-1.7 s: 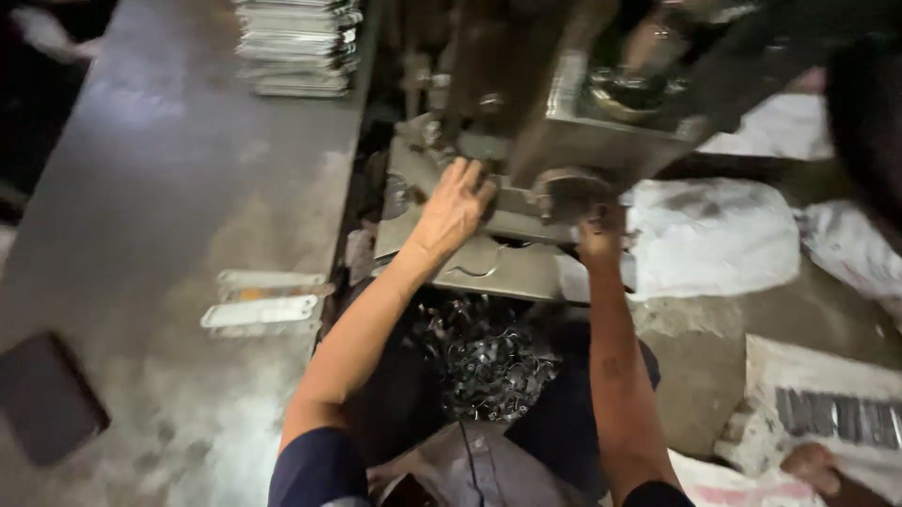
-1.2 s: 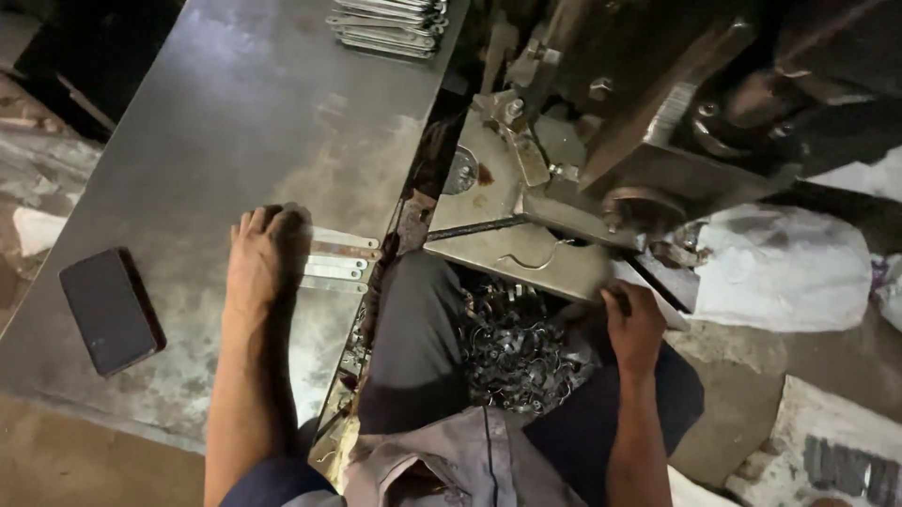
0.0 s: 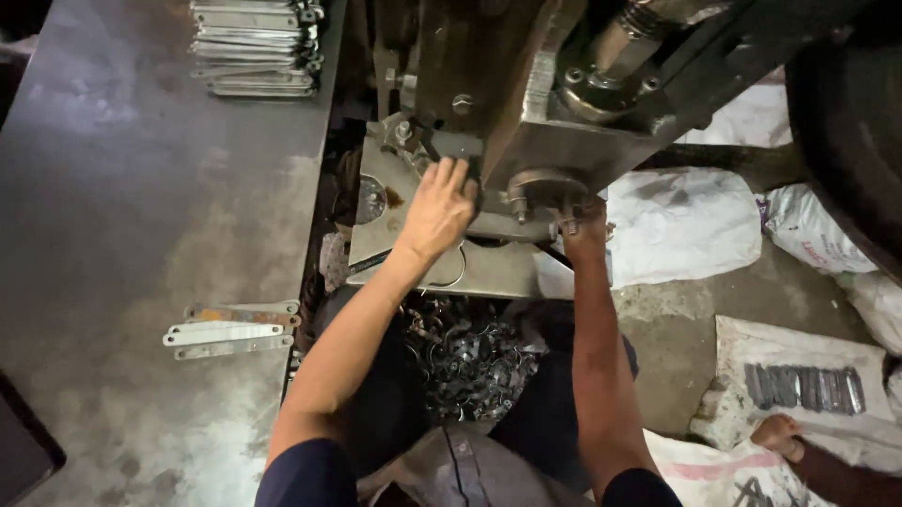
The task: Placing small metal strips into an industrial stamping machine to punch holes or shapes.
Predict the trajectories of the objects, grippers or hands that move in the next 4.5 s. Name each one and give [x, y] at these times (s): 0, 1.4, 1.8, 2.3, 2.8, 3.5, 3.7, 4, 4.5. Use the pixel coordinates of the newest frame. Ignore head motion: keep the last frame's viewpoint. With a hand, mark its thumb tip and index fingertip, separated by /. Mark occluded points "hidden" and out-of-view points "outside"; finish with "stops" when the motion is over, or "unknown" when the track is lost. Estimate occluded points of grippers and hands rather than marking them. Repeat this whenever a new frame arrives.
rusty metal strip: [242, 315] [392, 287] [494, 194] hidden hidden hidden [482, 250] [481, 259] hidden
shiny metal strip with holes: [228, 335] [228, 335] [228, 335] [228, 335] [219, 352] [307, 277] [436, 226] [518, 191] hidden
left hand: [468, 201]/[466, 187] [386, 256]/[381, 242] [469, 183]/[469, 176] [457, 209]/[464, 190] [181, 347]/[178, 336] [330, 273]/[332, 256] [444, 222]/[438, 209] [471, 179]/[476, 169] [441, 226]/[461, 199]
right hand: [552, 213]/[568, 198] [509, 248]/[521, 222] [541, 232]/[530, 225] [579, 206]/[583, 202] [550, 284]/[555, 279] [523, 269]/[529, 251] [506, 231]/[518, 207] [561, 221]/[552, 213] [577, 218]/[594, 199]

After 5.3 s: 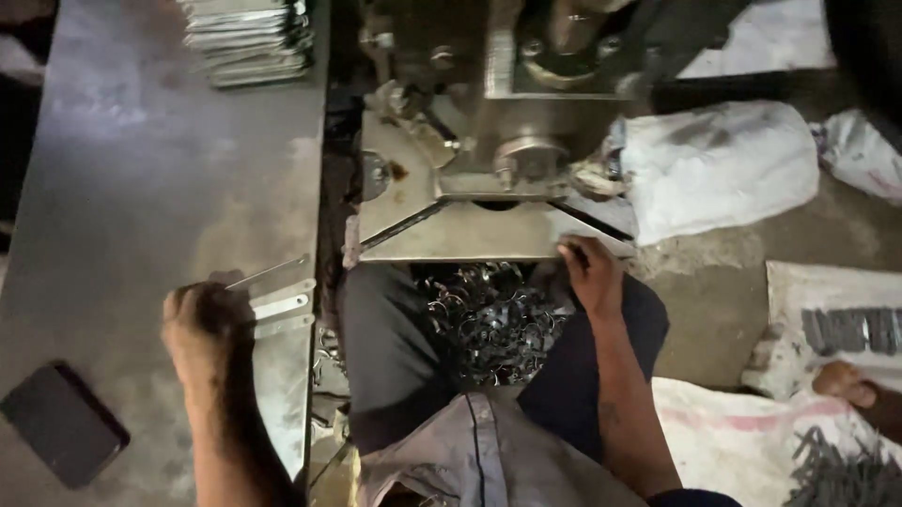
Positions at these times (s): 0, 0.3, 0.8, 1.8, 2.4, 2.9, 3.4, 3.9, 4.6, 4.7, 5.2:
gray metal strip with holes: [257, 276] [320, 260] [504, 155] hidden hidden hidden [504, 249] stops
shiny metal strip with holes: [271, 307] [271, 307] [271, 307] [256, 327] [263, 308] [505, 173] hidden hidden hidden hidden [494, 276]
gray metal strip with holes: hidden hidden [275, 295] [275, 295] [275, 295] [275, 295] [275, 295] [289, 303] [313, 277] [348, 246] [534, 150]
left hand: [233, 298]/[228, 292] [304, 229]/[305, 220] [466, 136]/[464, 128] [234, 342]/[228, 323] [243, 299]/[243, 290] [470, 151]/[468, 144] [475, 156]/[477, 139] [267, 310]/[265, 297] [308, 259]/[310, 246] [374, 229]/[370, 215] [473, 140]/[479, 128]
right hand: [566, 245]/[570, 237] [538, 244]/[539, 229] [554, 183]/[543, 176] [575, 250]/[581, 242] [555, 239]/[554, 232] [544, 199]/[536, 177] [589, 156]/[594, 141] [599, 239]/[606, 235] [560, 238]/[559, 227] [534, 218]/[542, 189] [590, 170]/[585, 163]

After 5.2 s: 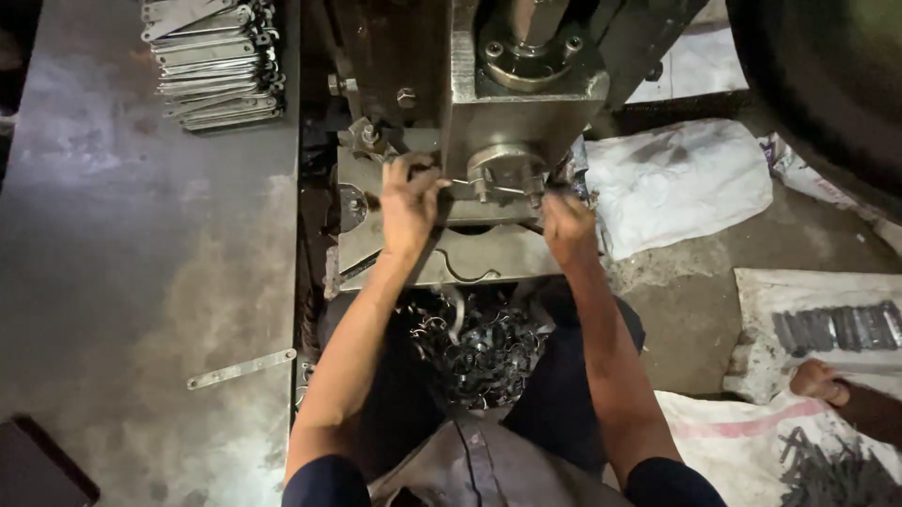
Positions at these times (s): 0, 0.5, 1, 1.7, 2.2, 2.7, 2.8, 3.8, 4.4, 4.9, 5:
gray metal strip with holes: [241, 369] [241, 369] [251, 384] [384, 306] [500, 188] hidden hidden hidden hidden hidden hidden
bunch of metal strips: [223, 103] [223, 103] [223, 103] [223, 103] [223, 103] [223, 103] [223, 103] [251, 96] [249, 119] [246, 198] [247, 216]
left hand: [429, 183]/[434, 172] [404, 247]/[411, 220] [203, 395]/[200, 387] [374, 270]/[369, 259] [444, 194]/[450, 175] [417, 221]/[431, 188] [347, 237]/[352, 213] [306, 97]/[261, 55] [309, 121]/[264, 84] [307, 193]/[277, 160] [309, 210]/[275, 180]
right hand: [545, 206]/[540, 200] [554, 207]/[563, 188] [557, 271]/[561, 265] [496, 244]/[503, 218] [546, 198]/[538, 194] [565, 192]/[570, 174] [569, 230]/[574, 223] [568, 235]/[569, 239] [568, 235]/[570, 239] [574, 239]/[575, 247] [575, 240]/[576, 249]

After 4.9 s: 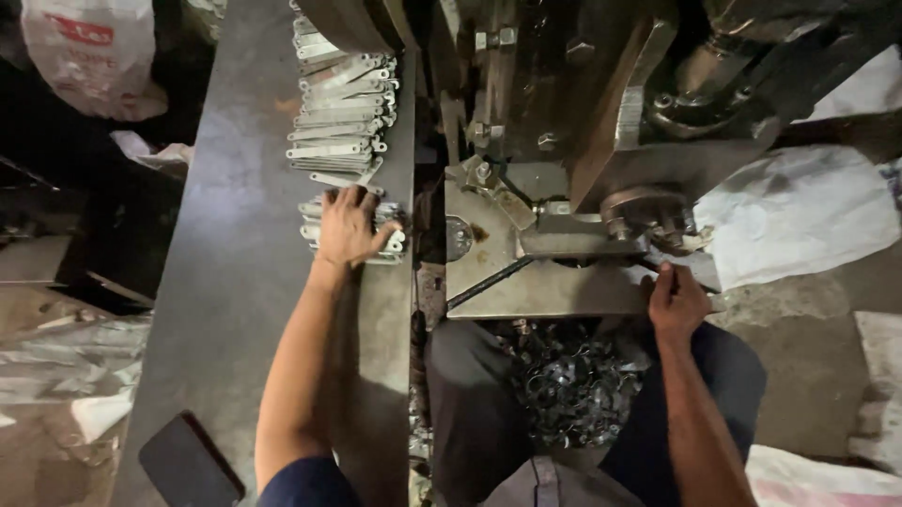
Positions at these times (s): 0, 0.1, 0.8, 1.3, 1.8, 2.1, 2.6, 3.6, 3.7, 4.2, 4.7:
bunch of metal strips: [352, 230] [354, 246] [356, 304] [356, 304] [356, 304] [356, 304] [356, 304] [349, 322] [348, 327] [348, 328] [354, 314]
metal strip with holes: [369, 175] [369, 175] [342, 198] [336, 201] [333, 201] [329, 207] [335, 231] hidden hidden hidden hidden
metal strip with holes: [335, 180] [335, 180] [335, 180] [312, 206] [319, 207] [323, 212] hidden hidden hidden hidden hidden
left hand: [402, 223]/[375, 193] [404, 239]/[373, 212] [355, 228]/[348, 207] [341, 212]/[296, 203] [323, 210]/[305, 208] [316, 222]/[306, 219] [320, 248]/[312, 243] [366, 294]/[356, 264] [387, 310]/[364, 276] [393, 353]/[375, 311] [394, 345]/[376, 300]
right hand: [668, 263]/[668, 272] [669, 264]/[668, 274] [661, 257]/[663, 266] [655, 260]/[656, 270] [648, 270]/[652, 273] [648, 266]/[650, 271] [648, 266]/[652, 275] [649, 268]/[653, 273] [650, 268]/[654, 273] [650, 262]/[654, 269] [648, 272]/[652, 272]

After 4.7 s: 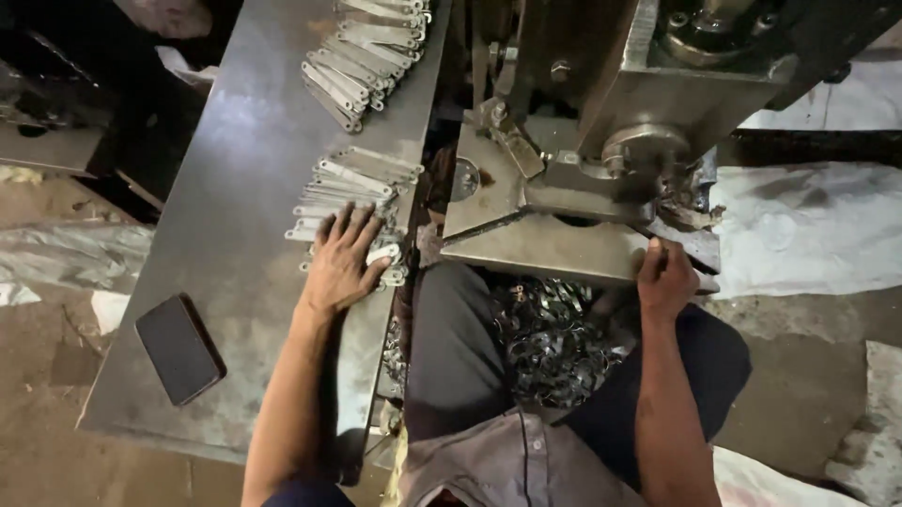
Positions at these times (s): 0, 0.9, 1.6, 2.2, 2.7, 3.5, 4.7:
shiny metal strip with holes: hidden [361, 259] [469, 258] hidden hidden hidden [524, 246]
left hand: [387, 254]/[378, 207] [319, 293]/[320, 282] [460, 223]/[462, 209] [531, 181]/[531, 170] [529, 191]/[536, 168] [318, 169]/[316, 163] [541, 175]/[536, 167]
right hand: [655, 235]/[659, 238] [650, 253]/[654, 252] [569, 209]/[598, 180] [642, 197]/[644, 183] [659, 196]/[681, 186] [652, 268]/[663, 266] [672, 196]/[666, 188]

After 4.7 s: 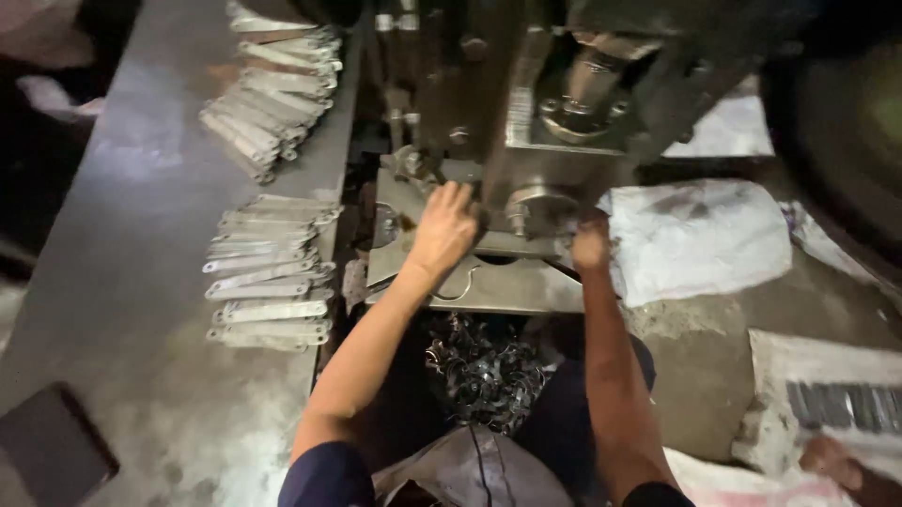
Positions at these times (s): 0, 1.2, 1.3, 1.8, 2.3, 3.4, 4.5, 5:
metal strip with holes: hidden [300, 201] [301, 205] [492, 218] hidden hidden [476, 269] [476, 269]
left hand: [469, 216]/[463, 209] [258, 200]/[266, 194] [272, 193]/[280, 186] [464, 199]/[463, 194] [466, 211]/[467, 192] [260, 200]/[264, 193] [462, 194]/[464, 179] [395, 212]/[399, 187]
right hand: [585, 219]/[578, 213] [566, 271]/[569, 266] [553, 275]/[553, 268] [531, 237]/[522, 225] [592, 204]/[588, 201] [591, 265]/[589, 262] [563, 210]/[561, 198] [598, 228]/[598, 224]

